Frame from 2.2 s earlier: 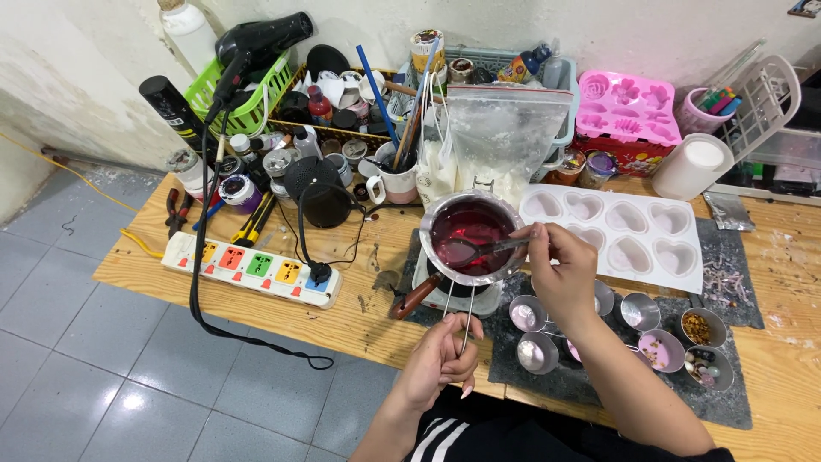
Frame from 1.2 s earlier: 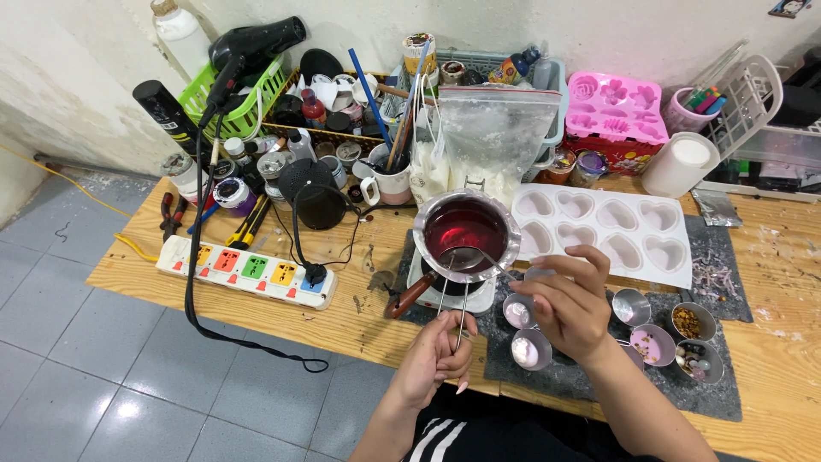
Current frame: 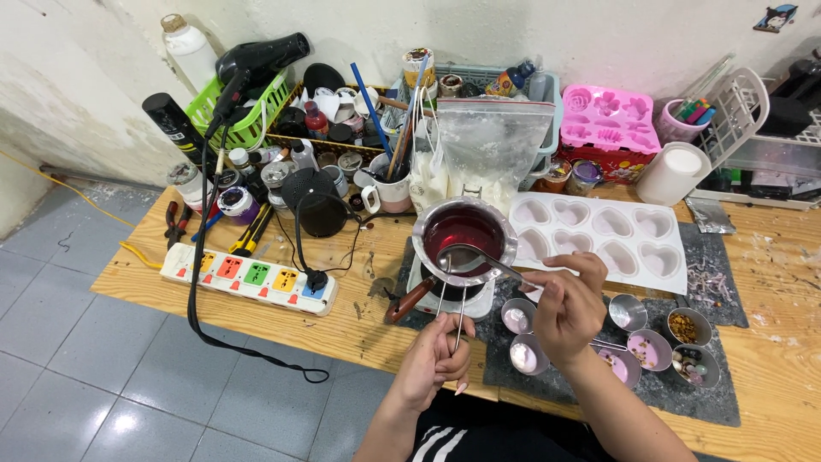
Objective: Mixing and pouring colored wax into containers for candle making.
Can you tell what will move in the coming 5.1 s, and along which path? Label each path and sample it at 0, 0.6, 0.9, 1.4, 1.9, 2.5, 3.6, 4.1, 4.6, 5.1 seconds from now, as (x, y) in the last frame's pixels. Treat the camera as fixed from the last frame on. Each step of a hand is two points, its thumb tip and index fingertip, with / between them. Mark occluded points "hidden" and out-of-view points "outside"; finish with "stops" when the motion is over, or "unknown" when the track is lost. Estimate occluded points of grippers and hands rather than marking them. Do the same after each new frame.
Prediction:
metal spoon: (496, 264) (500, 268) (496, 264) (500, 269) (500, 255) (513, 247) stops
metal tweezers: (608, 344) (608, 344) (608, 344) (608, 344) (608, 344) (573, 337) (501, 292) (720, 340) (762, 317) (794, 361)
left hand: (437, 312)/(471, 338) (441, 317)/(472, 337) (443, 319)/(472, 338) (445, 319)/(472, 337) (447, 320)/(472, 335) (449, 319)/(475, 334) (451, 321)/(476, 335) (447, 316)/(470, 331) (449, 315)/(472, 330) (454, 315)/(479, 329)
right hand: (551, 277)/(530, 273) (556, 294)/(537, 289) (537, 278)/(524, 276) (549, 286)/(532, 285) (523, 259)/(516, 252) (576, 352)/(570, 321) (510, 301)/(512, 290) (713, 321)/(717, 315) (741, 318)/(757, 322) (746, 344)/(752, 335)

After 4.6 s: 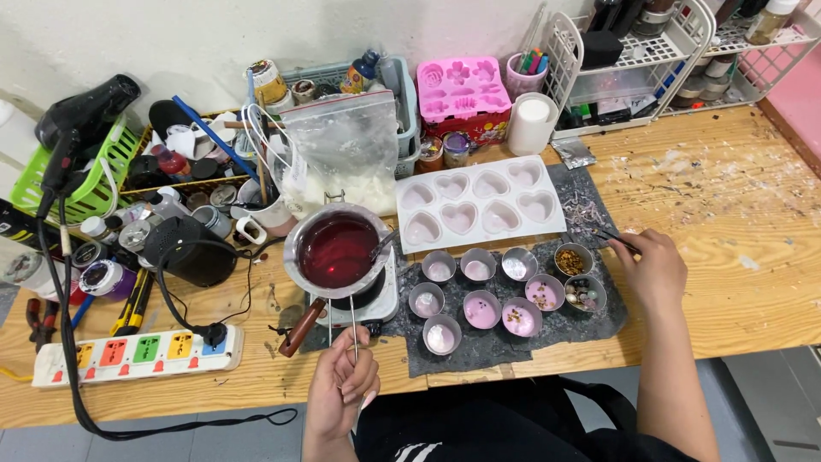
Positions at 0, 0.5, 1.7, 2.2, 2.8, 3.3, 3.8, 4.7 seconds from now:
metal tweezers: (618, 239) (636, 277) (546, 291) (526, 283) (535, 286) (537, 283) (542, 277) (499, 317)
small metal cup of pink wax: (481, 309) (481, 309) (481, 309) (481, 309) (481, 309) (481, 309) (481, 309) (449, 292)
left hand: (341, 335)/(367, 343) (344, 334)/(372, 340) (345, 336)/(373, 345) (347, 340)/(375, 349) (338, 347)/(378, 339) (344, 353)/(380, 345) (443, 390)/(428, 350) (468, 310)/(435, 267)
right hand: (608, 243)/(622, 242) (606, 270)/(609, 259) (518, 286)/(515, 270) (497, 279)/(494, 265) (507, 282)/(505, 266) (512, 280)/(509, 264) (515, 274)/(512, 260) (498, 327)/(496, 318)

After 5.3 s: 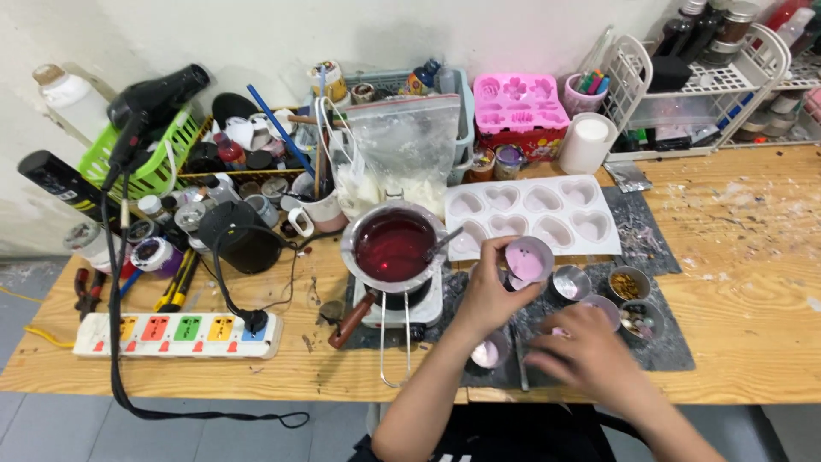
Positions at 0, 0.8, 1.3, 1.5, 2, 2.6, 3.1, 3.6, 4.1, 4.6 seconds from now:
metal spoon: (441, 244) (406, 221) (412, 223) (409, 229) (416, 239) (424, 222) (417, 212) (439, 192) (535, 192) (530, 258)
small metal cup of pink wax: (527, 261) (512, 286) (511, 284) (513, 283) (512, 281) (520, 274) (512, 279) (518, 267) (512, 265) (508, 263)
left hand: (543, 284)/(512, 239) (529, 299)/(507, 247) (528, 295)/(505, 242) (529, 295)/(508, 246) (532, 294)/(506, 242) (535, 293)/(508, 252) (531, 292)/(502, 235) (534, 287)/(503, 245) (532, 286)/(500, 239) (526, 281)/(496, 241)
right hand: (530, 377)/(532, 343) (427, 232)/(420, 221) (432, 243)/(422, 228) (420, 238)/(413, 228) (430, 207)/(422, 217) (450, 197)/(443, 203) (444, 232)/(434, 222) (480, 208)/(472, 207) (601, 185)/(578, 187) (542, 302)/(542, 281)

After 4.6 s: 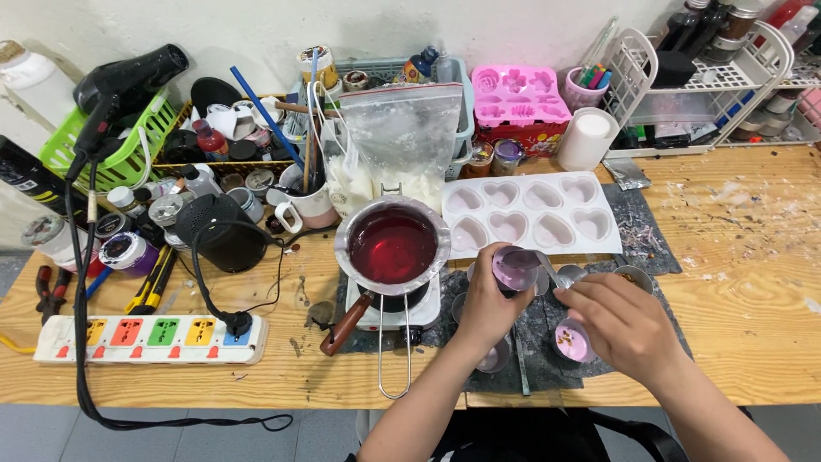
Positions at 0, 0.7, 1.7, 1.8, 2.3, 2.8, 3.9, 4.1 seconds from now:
right hand: (561, 311)/(563, 289) (601, 266)/(582, 266) (608, 258)/(582, 264) (609, 256)/(584, 262) (568, 318)/(562, 293) (591, 273)/(573, 276) (556, 310)/(549, 286) (568, 290)/(556, 276)

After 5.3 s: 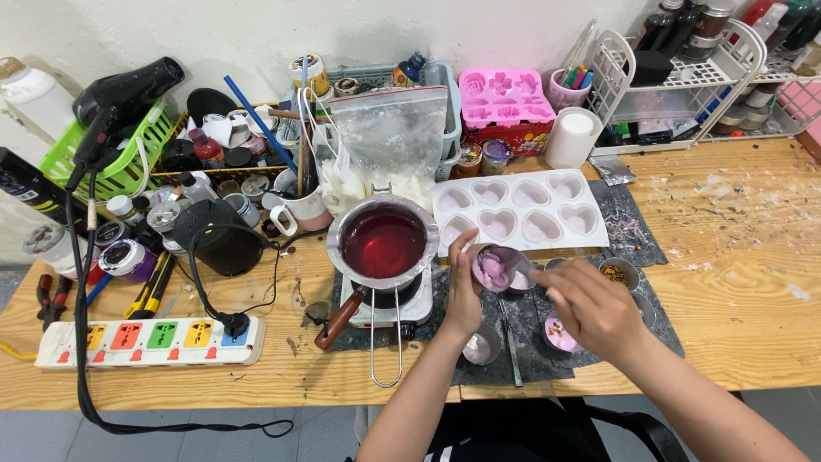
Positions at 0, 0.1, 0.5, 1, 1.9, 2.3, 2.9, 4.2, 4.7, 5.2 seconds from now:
metal spoon: (522, 263) (525, 270) (528, 274) (528, 265) (431, 227) (420, 234) (421, 226) (547, 180) (513, 276) (511, 273)
small metal cup of pink wax: (494, 267) (493, 274) (490, 278) (487, 275) (489, 279) (490, 283) (492, 290) (490, 277) stops
left hand: (455, 253)/(476, 232) (461, 253)/(489, 248) (464, 253)/(491, 260) (462, 254)/(486, 252) (467, 254)/(497, 264) (471, 249)/(497, 261) (462, 250)/(496, 253) (466, 258)/(502, 265) (462, 257)/(497, 266) (467, 265)/(477, 255)
right hand: (546, 288)/(539, 273) (541, 307)/(533, 286) (564, 271)/(542, 282) (561, 254)/(537, 261) (454, 238)/(441, 229) (447, 276)/(423, 259) (440, 275)/(424, 257) (603, 165)/(570, 173) (531, 329)/(520, 304) (531, 315)/(520, 289)

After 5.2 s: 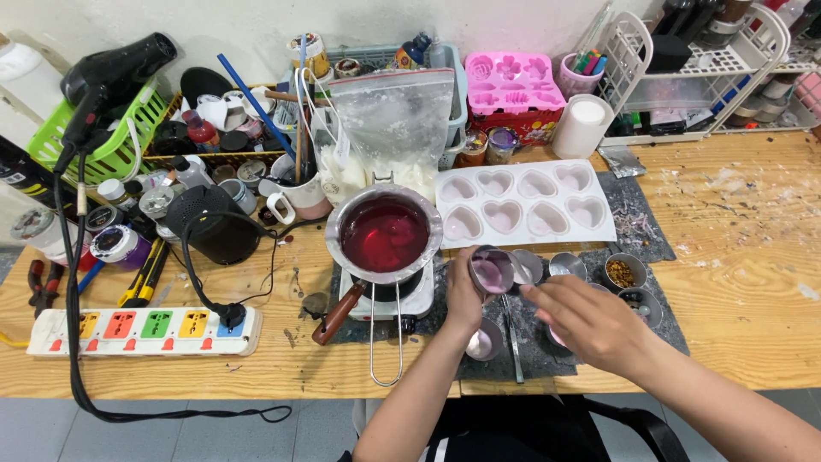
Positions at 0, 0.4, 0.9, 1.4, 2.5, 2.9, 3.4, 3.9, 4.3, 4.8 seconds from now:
metal spoon: (516, 267) (521, 269) (524, 273) (540, 253) (424, 213) (431, 217) stops
small metal cup of pink wax: (491, 269) (497, 274) (498, 278) (491, 267) (501, 278) (500, 286) (488, 265) (485, 264) (492, 271) (495, 270)
left hand: (471, 259)/(481, 248) (470, 253)/(496, 250) (471, 253)/(492, 255) (466, 250)/(498, 265) (474, 254)/(500, 254) (477, 256)/(516, 269) (460, 248)/(482, 243) (455, 247)/(483, 249) (461, 247)/(489, 258) (465, 250)/(495, 255)
right hand: (537, 312)/(527, 285) (546, 321)/(532, 290) (569, 278)/(548, 281) (580, 223)/(553, 245) (442, 219)/(429, 194) (486, 229)/(482, 194) (518, 322)/(520, 306) (504, 320)/(502, 313) (427, 243)/(418, 229) (413, 238)/(409, 226)

